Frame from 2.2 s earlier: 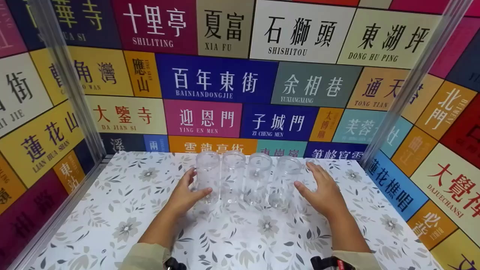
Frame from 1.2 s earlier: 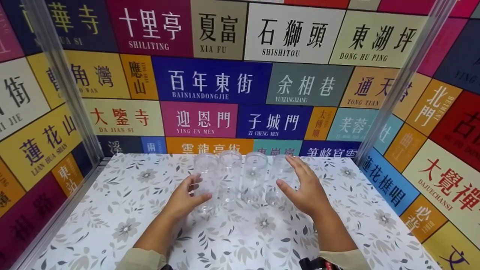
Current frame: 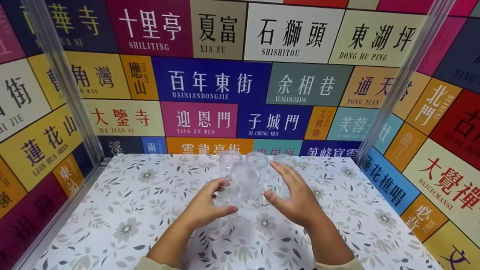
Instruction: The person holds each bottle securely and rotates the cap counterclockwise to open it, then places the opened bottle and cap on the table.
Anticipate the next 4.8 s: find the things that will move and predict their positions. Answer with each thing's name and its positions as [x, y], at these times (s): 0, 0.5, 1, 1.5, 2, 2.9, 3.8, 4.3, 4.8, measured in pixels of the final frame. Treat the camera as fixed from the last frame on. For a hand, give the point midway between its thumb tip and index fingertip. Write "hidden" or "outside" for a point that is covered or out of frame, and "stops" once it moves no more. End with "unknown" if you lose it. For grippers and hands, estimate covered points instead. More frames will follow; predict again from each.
clear plastic screw cap: [245, 175] [256, 182] [258, 187] [258, 185] [257, 182] stops
left hand: [238, 191] [245, 195] [247, 197] [246, 193] stops
right hand: [272, 174] [269, 177] [263, 181] [263, 178] [264, 177] stops

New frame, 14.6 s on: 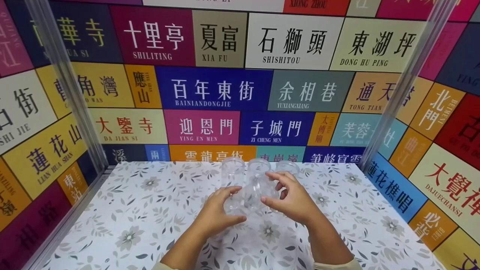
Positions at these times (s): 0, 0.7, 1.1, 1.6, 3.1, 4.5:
clear plastic bottle: [245, 196] [232, 185] [217, 178] [204, 173] stops
clear plastic screw cap: [263, 187] [279, 174] [292, 172] [318, 173] [303, 195] [301, 197]
left hand: [249, 198] [236, 185] [220, 178] [209, 171] [208, 170] [206, 170]
right hand: [267, 182] [284, 168] [297, 169] [321, 166] [304, 184] [302, 187]

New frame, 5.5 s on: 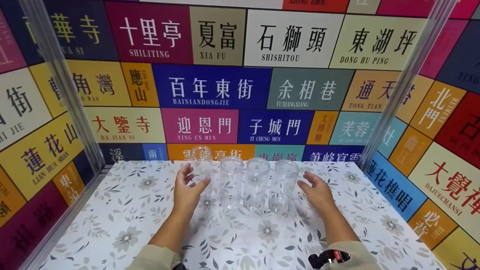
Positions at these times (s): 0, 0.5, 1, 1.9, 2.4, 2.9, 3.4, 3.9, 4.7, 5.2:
clear plastic bottle: [233, 184] [233, 184] [233, 184] [231, 185] [232, 185] [235, 186] [241, 187] [245, 188] [247, 189] [248, 190]
clear plastic screw cap: [233, 164] [233, 164] [233, 164] [231, 164] [233, 164] [238, 166] [247, 168] [256, 169] [262, 174] [265, 177]
left hand: [204, 167] [223, 174] [230, 178] [235, 187] [235, 188] [239, 189] [246, 190] stops
right hand: [307, 172] [307, 169] [308, 163] [301, 160] [292, 161] [282, 162] [276, 161] [276, 163] [270, 168] [271, 171]

